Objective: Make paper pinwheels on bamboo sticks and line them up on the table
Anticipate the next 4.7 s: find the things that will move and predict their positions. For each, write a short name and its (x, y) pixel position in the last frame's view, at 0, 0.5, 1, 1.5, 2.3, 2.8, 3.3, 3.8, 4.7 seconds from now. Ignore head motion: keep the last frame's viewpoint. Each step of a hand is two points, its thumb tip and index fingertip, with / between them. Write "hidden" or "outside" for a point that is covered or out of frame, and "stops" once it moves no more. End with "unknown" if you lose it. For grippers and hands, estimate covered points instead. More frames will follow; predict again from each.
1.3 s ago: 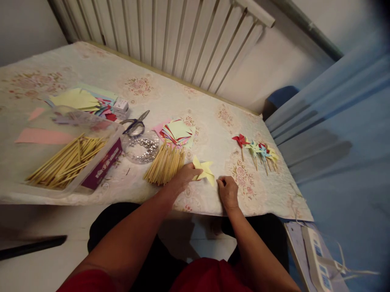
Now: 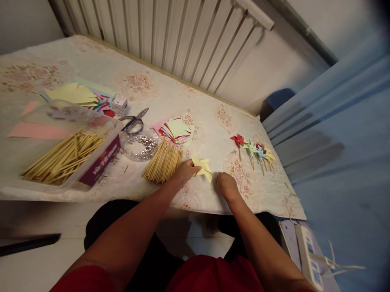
left hand: (202, 169)/(204, 165) (202, 169)/(204, 167) (202, 169)/(204, 166) (204, 169)/(205, 166) (202, 170)/(204, 168) (201, 170)/(203, 169) (202, 170)/(201, 174) stops
right hand: (218, 179)/(219, 180) (218, 178)/(216, 180) (220, 178)/(217, 179) (208, 171)/(207, 172) (206, 171)/(204, 173) (205, 171)/(204, 174) (207, 172)/(206, 176) stops

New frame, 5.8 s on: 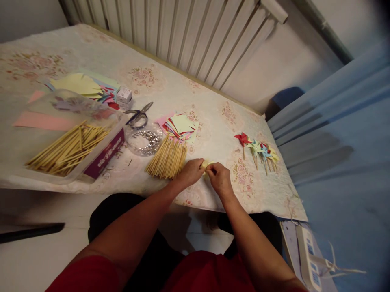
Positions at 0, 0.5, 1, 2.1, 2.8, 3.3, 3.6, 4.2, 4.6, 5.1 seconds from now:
left hand: (204, 167)/(204, 170) (203, 166)/(205, 167) (205, 166)/(207, 164) (209, 165)/(209, 164) (208, 166)/(209, 164) (207, 166)/(209, 164) (207, 167)/(209, 164) (204, 166)/(203, 170) stops
right hand: (209, 169)/(207, 171) (208, 169)/(206, 171) (208, 168)/(206, 169) (215, 167)/(214, 167) (210, 167)/(209, 168) (210, 167)/(208, 169) (210, 168)/(208, 169) stops

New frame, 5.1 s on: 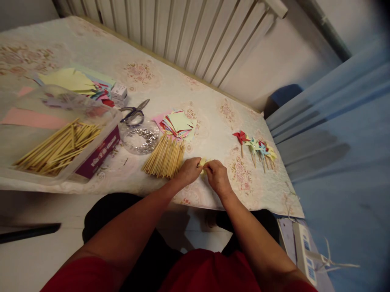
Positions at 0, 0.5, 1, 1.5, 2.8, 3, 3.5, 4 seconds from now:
right hand: (207, 168)/(204, 170) (207, 167)/(205, 170) (207, 167)/(205, 169) (207, 166)/(206, 168) (206, 164)/(205, 167) (206, 165)/(203, 168) (205, 165)/(208, 164) (205, 165)/(206, 162)

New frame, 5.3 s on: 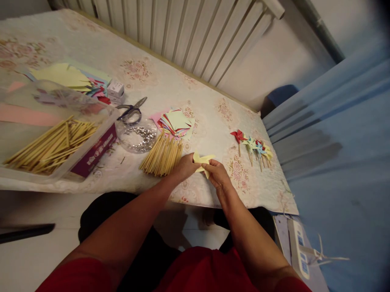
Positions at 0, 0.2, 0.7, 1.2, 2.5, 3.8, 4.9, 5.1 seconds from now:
yellow paper pinwheel: (203, 162) (203, 163) (203, 164) (201, 162) (211, 210) (186, 212) (198, 221) (224, 241)
bamboo stick: hidden hidden hidden hidden hidden (226, 192) (275, 230) (276, 233)
left hand: (200, 165)/(202, 161) (200, 165)/(201, 162) (201, 168)/(204, 164) (203, 165)/(204, 160) (212, 218)/(211, 208) (191, 217)/(187, 208) (205, 222)/(196, 217) (234, 240)/(217, 233)
right hand: (202, 165)/(203, 164) (202, 165)/(204, 164) (203, 165)/(205, 165) (202, 165)/(205, 165) (182, 166)/(178, 166) (225, 190)/(223, 188) (277, 225)/(266, 204) (278, 228)/(267, 207)

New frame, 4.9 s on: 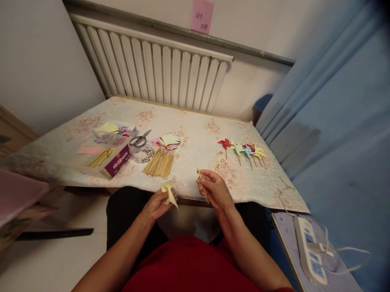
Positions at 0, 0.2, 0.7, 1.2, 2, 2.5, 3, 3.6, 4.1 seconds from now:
yellow paper pinwheel: (169, 194) (170, 192) (182, 189) (179, 193) stops
bamboo stick: (203, 186) (202, 187) (197, 189) (189, 188) (185, 189) (185, 189) (185, 190) (184, 189) (186, 193)
left hand: (171, 193)/(169, 193) (173, 189)/(169, 191) (183, 184)/(177, 186) stops
right hand: (200, 180)/(200, 172) (199, 180)/(199, 173) (194, 184)/(194, 178) (186, 190)/(186, 185) (183, 193)/(184, 188) (183, 193)/(184, 189) (183, 193)/(183, 189) (183, 193)/(184, 191) (183, 194)/(182, 192)

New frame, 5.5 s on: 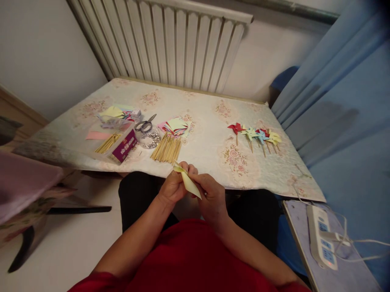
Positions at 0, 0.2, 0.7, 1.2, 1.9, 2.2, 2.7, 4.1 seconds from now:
yellow paper pinwheel: (187, 180) (186, 179) (186, 179) (188, 179) (192, 167) (190, 163) (189, 163) (191, 166)
left hand: (188, 172)/(185, 174) (186, 172)/(184, 174) (186, 171)/(184, 173) (188, 172)/(186, 172) (197, 166)/(195, 165) (194, 163)/(191, 159) (192, 162)/(189, 159) (193, 166)/(191, 163)
right hand: (195, 183)/(186, 177) (195, 182)/(185, 176) (194, 183)/(185, 175) (195, 182)/(188, 175) (199, 178)/(199, 174) (200, 182)/(200, 179) (200, 186)/(200, 188) (204, 179)/(204, 175)

